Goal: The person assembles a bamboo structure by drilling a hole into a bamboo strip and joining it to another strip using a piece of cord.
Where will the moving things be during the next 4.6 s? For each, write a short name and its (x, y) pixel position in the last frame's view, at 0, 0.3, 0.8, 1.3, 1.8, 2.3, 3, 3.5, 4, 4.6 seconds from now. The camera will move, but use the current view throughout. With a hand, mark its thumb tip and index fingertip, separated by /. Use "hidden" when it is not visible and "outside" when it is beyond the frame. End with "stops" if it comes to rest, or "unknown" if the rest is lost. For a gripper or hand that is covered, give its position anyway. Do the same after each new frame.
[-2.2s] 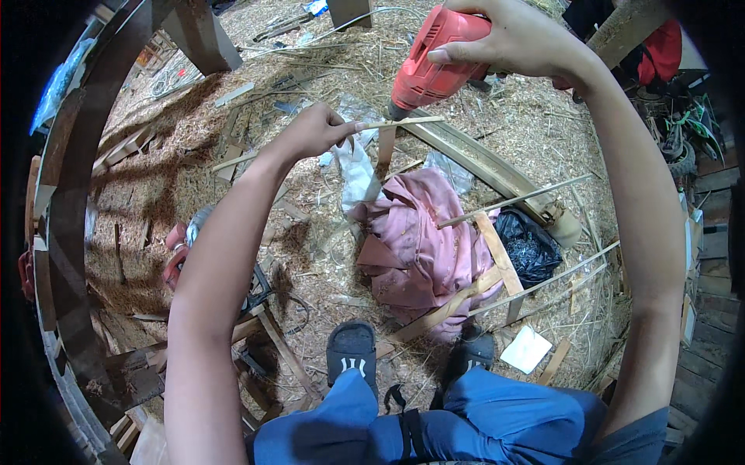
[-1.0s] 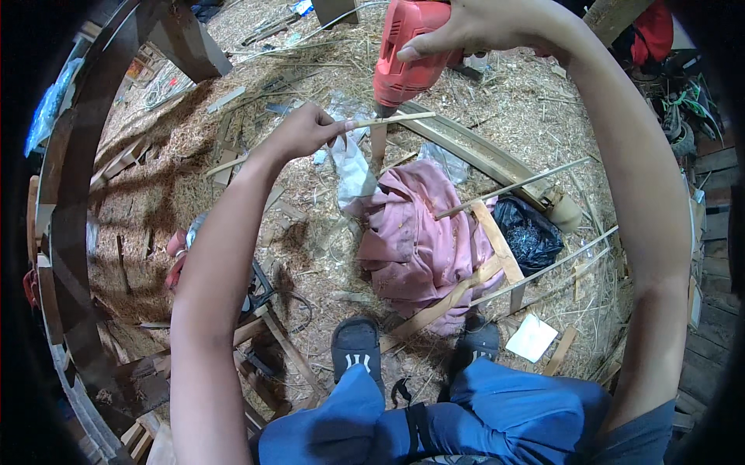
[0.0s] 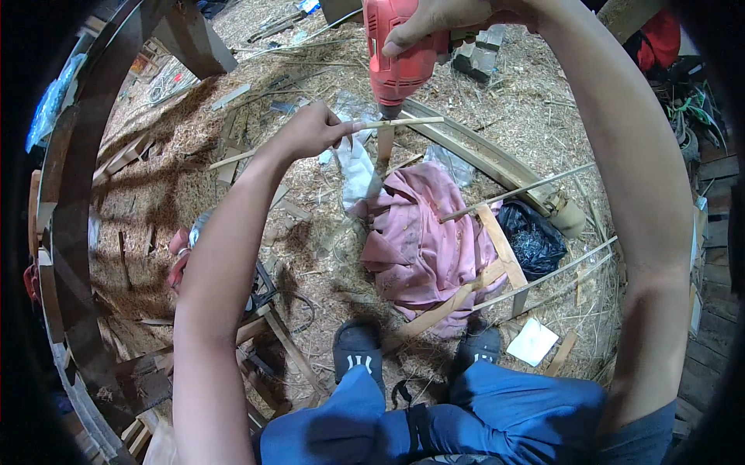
right hand: (395, 58)/(408, 41) (391, 58)/(397, 38) (394, 56)/(403, 39) (393, 55)/(397, 31) (389, 53)/(396, 32) (391, 52)/(403, 34) (389, 50)/(400, 26) (385, 54)/(401, 37) (391, 48)/(408, 24) (385, 48)/(399, 28)

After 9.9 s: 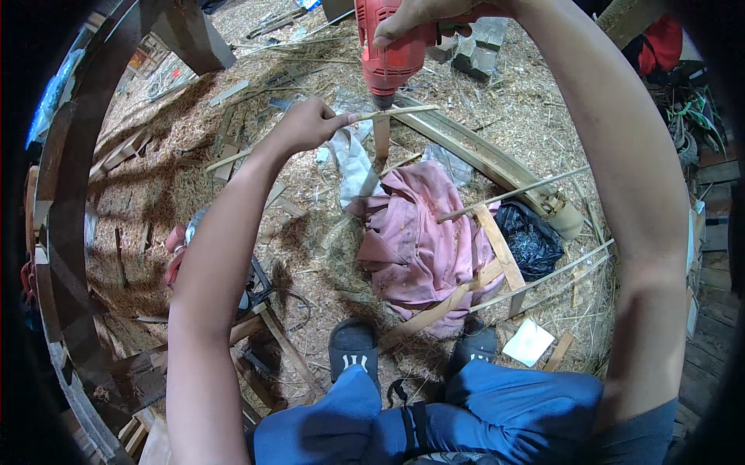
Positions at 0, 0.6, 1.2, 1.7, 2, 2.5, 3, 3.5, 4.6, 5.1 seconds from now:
red electric drill: (391, 45) (393, 46) (410, 34) (451, 14) (473, 17) (473, 22) (421, 48) (409, 53) stops
right hand: (389, 44)/(399, 28) (392, 44)/(402, 28) (400, 26)/(418, 7) (447, 9)/outside (478, 10)/outside (478, 15)/outside (423, 53)/(429, 19) (399, 51)/(416, 26) (408, 54)/(418, 30) (412, 55)/(423, 33)

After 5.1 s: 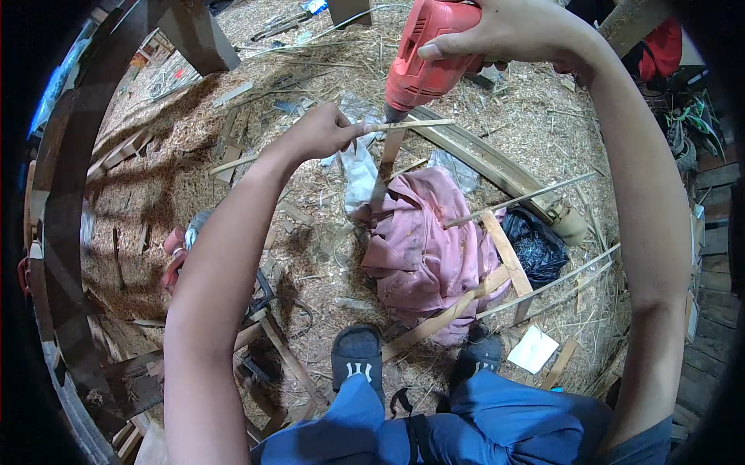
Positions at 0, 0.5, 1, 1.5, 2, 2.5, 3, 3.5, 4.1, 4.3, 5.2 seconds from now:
red electric drill: (431, 55) (434, 55) (411, 52) (397, 51) (390, 50) (385, 45) (388, 49) (389, 51) (393, 51) (389, 50) (386, 51)
right hand: (432, 54)/(439, 34) (430, 52)/(443, 30) (406, 53)/(427, 28) (401, 55)/(409, 31) (395, 56)/(408, 27) (384, 56)/(400, 27) (387, 55)/(406, 28) (390, 56)/(401, 29) (393, 49)/(403, 16) (392, 49)/(405, 22) (387, 55)/(393, 31)

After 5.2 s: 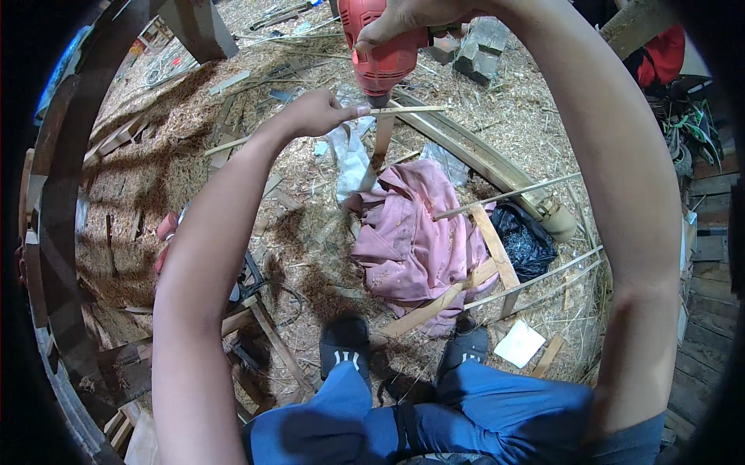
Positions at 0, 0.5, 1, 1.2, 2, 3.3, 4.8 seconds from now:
left hand: (370, 110)/(341, 126) (367, 110)/(340, 126) (368, 109)/(338, 124) (365, 109)/(330, 123) (366, 110)/(333, 125) (366, 109)/(324, 124) (364, 108)/(321, 127)

